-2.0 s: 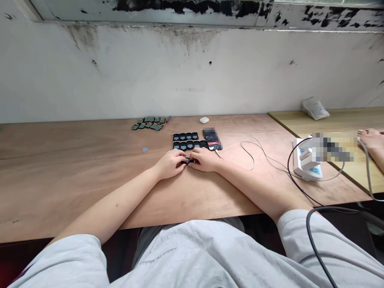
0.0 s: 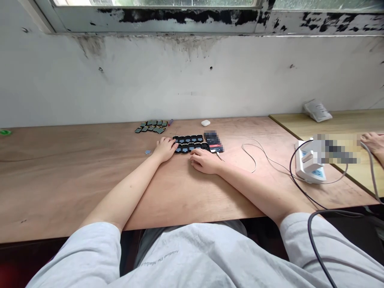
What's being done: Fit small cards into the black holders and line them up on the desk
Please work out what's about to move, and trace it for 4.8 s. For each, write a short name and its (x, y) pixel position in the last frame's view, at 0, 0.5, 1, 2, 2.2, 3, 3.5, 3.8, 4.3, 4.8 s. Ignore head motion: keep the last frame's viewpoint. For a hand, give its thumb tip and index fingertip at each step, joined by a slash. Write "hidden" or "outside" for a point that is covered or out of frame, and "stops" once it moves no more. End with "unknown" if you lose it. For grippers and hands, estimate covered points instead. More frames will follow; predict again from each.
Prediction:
black card holder: (205, 146) (205, 146) (205, 146) (190, 161) (191, 162) (189, 161) (190, 161) (188, 159) (169, 150) (177, 150)
small blue card: (148, 152) (148, 152) (146, 151) (189, 159) (189, 160) (189, 161) (190, 161) (181, 157) (168, 151) (177, 151)
left hand: (177, 143)/(176, 141) (171, 144)/(172, 139) (148, 151)/(150, 150) (190, 161)/(195, 159) (190, 162)/(196, 161) (188, 166)/(191, 163) (187, 164)/(190, 165) (185, 161)/(188, 159) (170, 153)/(169, 151) (176, 156)/(177, 149)
right hand: (193, 163)/(191, 162) (195, 158)/(194, 157) (197, 153)/(200, 153) (193, 166)/(195, 164) (193, 166)/(195, 165) (194, 164)/(195, 164) (193, 164)/(194, 163) (194, 163)/(191, 159) (195, 161)/(190, 156) (195, 149)/(198, 144)

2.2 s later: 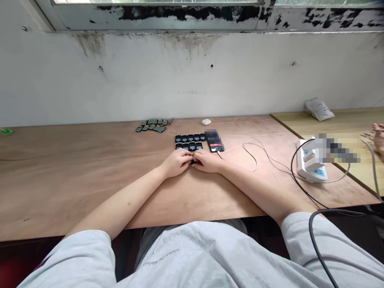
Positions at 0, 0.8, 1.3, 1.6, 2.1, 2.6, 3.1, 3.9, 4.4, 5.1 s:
black card holder: (192, 161) (190, 160) (190, 160) (189, 158) (170, 149) (177, 149) stops
black card holder: (203, 138) (203, 138) (203, 138) (203, 138) (203, 138) (203, 138) (204, 137) (205, 145) (205, 146) (188, 162)
small blue card: (190, 159) (189, 160) (190, 160) (182, 156) (169, 150) (177, 150) stops
left hand: (190, 161)/(197, 160) (189, 165)/(191, 162) (188, 163)/(191, 164) (185, 160)/(189, 158) (171, 152)/(170, 150) (176, 155)/(178, 148) (177, 155)/(178, 147) (175, 153)/(176, 147) (176, 155)/(180, 153) (187, 166)/(190, 163)
right hand: (194, 165)/(196, 164) (195, 163)/(196, 163) (194, 163)/(195, 162) (195, 162)/(192, 158) (196, 160)/(190, 155) (196, 148)/(199, 143) (193, 149)/(198, 140) (196, 152)/(200, 148) (193, 161)/(200, 163) (192, 167)/(188, 165)

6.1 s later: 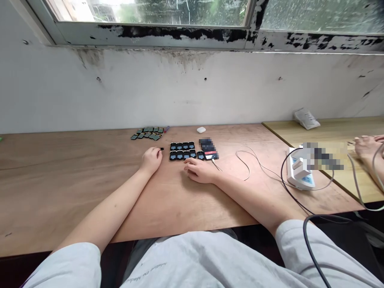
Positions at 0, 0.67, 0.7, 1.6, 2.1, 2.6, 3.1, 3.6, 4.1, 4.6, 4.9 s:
black card holder: (161, 149) (170, 145) (170, 145) (172, 148) stops
black card holder: (201, 155) (201, 155) (201, 155) (186, 173) (176, 171) (150, 152) (164, 156) (167, 155) (173, 156) stops
left hand: (160, 151)/(161, 151) (172, 148)/(172, 147) (172, 148)/(172, 147) (180, 179)/(184, 173) (177, 171)/(181, 168) (147, 150)/(149, 149) (167, 160)/(168, 154) (169, 162)/(172, 156) stops
right hand: (189, 173)/(185, 171) (188, 173)/(185, 172) (188, 173)/(185, 172) (186, 178)/(187, 176) (187, 173)/(181, 167) (189, 172)/(184, 170) (189, 172)/(185, 171) (188, 172)/(184, 171) (193, 156)/(195, 155) (189, 156)/(194, 152) (192, 158)/(196, 156)

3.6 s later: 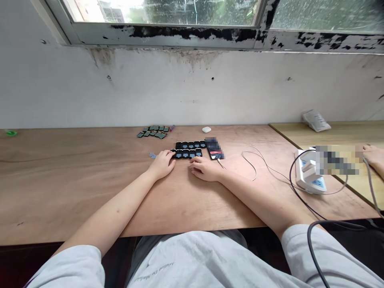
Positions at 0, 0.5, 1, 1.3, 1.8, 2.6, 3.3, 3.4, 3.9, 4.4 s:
black card holder: (173, 153) (178, 154) stops
black card holder: (203, 145) (203, 145) (202, 143) (203, 148) (203, 152) (174, 160) (165, 150) (167, 151) (173, 144) (177, 145)
left hand: (174, 160)/(177, 154) (176, 163)/(180, 156) (176, 163)/(181, 156) (174, 163)/(178, 157) (172, 162)/(176, 157) (175, 162)/(179, 158) (164, 152)/(165, 150) (167, 152)/(167, 151) (171, 149)/(173, 147) (172, 151)/(177, 146)
right hand: (193, 171)/(189, 170) (198, 155)/(200, 154) (194, 155)/(198, 151) (197, 157)/(201, 155) (196, 164)/(199, 165) (194, 173)/(187, 167) (194, 172)/(190, 171) (194, 172)/(190, 172) (194, 168)/(192, 166) (198, 158)/(203, 154)

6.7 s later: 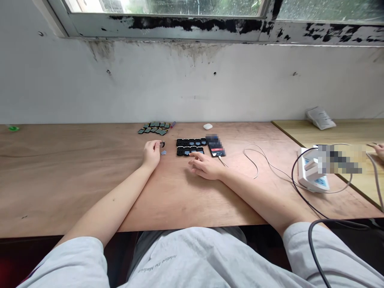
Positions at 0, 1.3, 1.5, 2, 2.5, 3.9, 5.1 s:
black card holder: (162, 145) (180, 152) stops
black card holder: (203, 142) (203, 142) (204, 140) (201, 149) (192, 170) (164, 144) (169, 143)
left hand: (159, 143)/(163, 143) (165, 149)/(165, 144) (166, 148)/(167, 144) (177, 157)/(182, 154) (193, 173)/(190, 171) (159, 141)/(160, 142) (168, 144)/(169, 144)
right hand: (193, 170)/(190, 165) (194, 156)/(198, 145) (195, 156)/(199, 145) (196, 157)/(202, 155) (193, 178)/(195, 173) (198, 162)/(195, 164) (199, 162)/(197, 164)

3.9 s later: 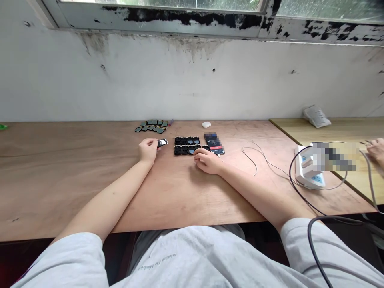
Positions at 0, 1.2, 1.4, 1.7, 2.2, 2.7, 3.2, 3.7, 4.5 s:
black card holder: (162, 142) (166, 142) (169, 140) (171, 139) (178, 141) stops
black card holder: (205, 148) (205, 148) (205, 148) (205, 148) (205, 148) (205, 148) (203, 150) (189, 164) (162, 144)
left hand: (156, 140)/(157, 141) (165, 143)/(166, 143) (170, 143)/(169, 144) (173, 144)/(173, 143) (176, 146)/(178, 143) (165, 147)/(165, 144) (167, 145)/(167, 144) (187, 166)/(192, 161) (158, 145)/(161, 141)
right hand: (196, 161)/(194, 162) (197, 161)/(195, 163) (196, 162)/(195, 164) (197, 162)/(195, 164) (196, 162)/(194, 164) (199, 153)/(200, 152) (194, 161)/(197, 161) (193, 166)/(189, 166) (193, 164)/(188, 158)

